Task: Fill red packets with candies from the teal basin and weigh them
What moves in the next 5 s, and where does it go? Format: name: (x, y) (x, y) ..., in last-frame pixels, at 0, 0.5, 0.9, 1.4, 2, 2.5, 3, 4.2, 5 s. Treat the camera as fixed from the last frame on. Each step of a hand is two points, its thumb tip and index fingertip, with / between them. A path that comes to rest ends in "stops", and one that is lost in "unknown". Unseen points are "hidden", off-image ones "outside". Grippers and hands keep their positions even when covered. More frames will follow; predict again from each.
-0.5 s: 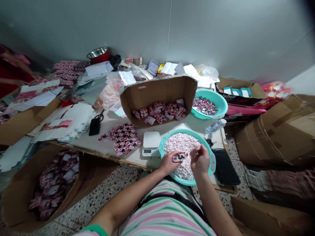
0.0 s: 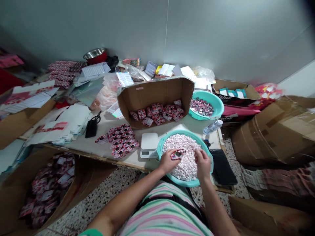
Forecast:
red candy packet: (177, 155) (178, 157) (178, 156) (177, 160) (170, 156) (145, 144) (148, 137) stops
left hand: (180, 161)/(180, 150) (179, 161)/(179, 153) (180, 160)/(178, 155) (180, 162)/(176, 162) (170, 162)/(172, 152) (146, 147)/(146, 140) (148, 140)/(151, 135) (128, 143)/(128, 139) (149, 138)/(149, 134)
right hand: (197, 149)/(195, 153) (198, 151)/(193, 152) (196, 154)/(192, 155) (196, 156)/(192, 158) (195, 156)/(192, 158) (188, 158)/(187, 160) (179, 163)/(181, 163) (178, 164)/(182, 162) (180, 163)/(183, 161)

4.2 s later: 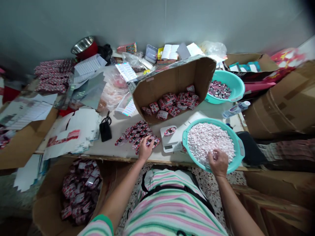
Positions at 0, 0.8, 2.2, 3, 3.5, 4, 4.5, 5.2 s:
red candy packet: (170, 131) (170, 129) (210, 134) (186, 129) (170, 128) stops
left hand: (153, 141)/(151, 136) (172, 132)/(171, 128) (207, 139)/(209, 133) (189, 133)/(184, 126) (173, 131)/(170, 125) (172, 132)/(170, 125) (159, 142)/(155, 137) (154, 144)/(152, 142)
right hand: (210, 153)/(213, 150) (212, 152)/(214, 150) (217, 150)/(217, 148) (216, 150)/(216, 148) (215, 151)/(215, 149) stops

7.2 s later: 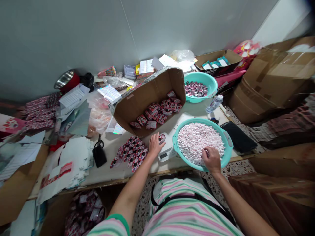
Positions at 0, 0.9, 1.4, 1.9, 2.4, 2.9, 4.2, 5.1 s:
red candy packet: (161, 138) (161, 139) (116, 172) (118, 166) (115, 165) stops
red candy packet: (151, 125) (151, 125) (151, 125) (151, 125) (151, 125) (151, 126) (171, 157) (193, 155)
left hand: (165, 142)/(159, 133) (162, 142)/(162, 137) (120, 171)/(114, 167) (119, 169)/(117, 163) (129, 156)/(127, 152) (151, 131)/(151, 123) (161, 154)/(172, 155) (203, 160)/(196, 151)
right hand: (204, 151)/(204, 150) (204, 152)/(204, 151) (203, 154)/(204, 153) (201, 154)/(203, 154) (200, 154)/(201, 152) (202, 153)/(202, 150) (187, 135)/(187, 130) (206, 132)/(204, 135)

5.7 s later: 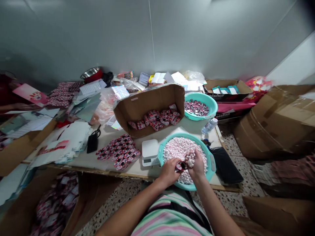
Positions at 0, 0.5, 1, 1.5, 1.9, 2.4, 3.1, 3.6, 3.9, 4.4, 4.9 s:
red candy packet: (181, 167) (181, 165) (182, 163) (184, 163) (184, 162) (184, 163) (182, 161) (183, 160) (182, 161) (182, 163) (181, 163)
handful of pale pink candies: (190, 159) (190, 157) (189, 156) (190, 156) (191, 154) (191, 156) (207, 154) (195, 153) (191, 155) (188, 158) hidden
left hand: (181, 171)/(184, 163) (184, 171)/(184, 161) (186, 169)/(185, 160) (187, 169)/(187, 159) (187, 168)/(187, 158) (187, 168)/(188, 159) (186, 165)/(182, 155) (186, 167)/(185, 156) (186, 167)/(185, 158) (186, 167)/(185, 160) (186, 168)/(184, 161)

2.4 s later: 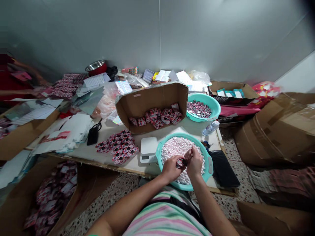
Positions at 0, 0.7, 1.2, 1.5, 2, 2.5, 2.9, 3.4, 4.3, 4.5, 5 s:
red candy packet: (182, 163) (180, 161) (181, 160) (180, 161) (179, 162) (178, 162) (179, 162) (181, 160) (178, 158) (179, 159) (165, 155)
handful of pale pink candies: (189, 156) (205, 156) (193, 154) (190, 155) (186, 158) hidden hidden hidden hidden hidden hidden
left hand: (185, 168)/(186, 159) (184, 165)/(181, 155) (183, 166)/(183, 156) (183, 167)/(183, 158) (183, 167)/(183, 160) (183, 167)/(182, 161) (184, 168)/(183, 159) (186, 168)/(182, 158) (185, 164)/(181, 154) (183, 164)/(179, 154) (169, 158)/(166, 151)
right hand: (194, 146)/(191, 155) (211, 147)/(207, 152) (196, 146)/(194, 146) (195, 147)/(189, 149) (192, 148)/(185, 153) (195, 150)/(183, 154) (194, 151)/(182, 153) (213, 155)/(203, 153) (192, 156)/(184, 155) (195, 156)/(186, 153) (190, 157)/(190, 154)

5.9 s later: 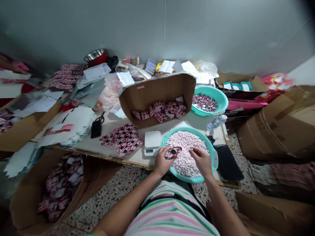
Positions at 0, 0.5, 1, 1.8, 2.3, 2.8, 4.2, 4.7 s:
red candy packet: (173, 153) (180, 158) (150, 140) (153, 138) (153, 138) (153, 138) (104, 153) (109, 147)
left hand: (176, 156)/(174, 148) (184, 162)/(184, 154) (152, 144)/(149, 138) (148, 146)/(144, 138) (138, 184)/(137, 180) (137, 185)/(138, 183) (102, 156)/(101, 151) (108, 149)/(106, 142)
right hand: (190, 151)/(190, 148) (184, 157)/(182, 154) (190, 154)/(190, 153) (190, 158)/(191, 157) (191, 154)/(191, 153) (190, 158)/(190, 156) unknown

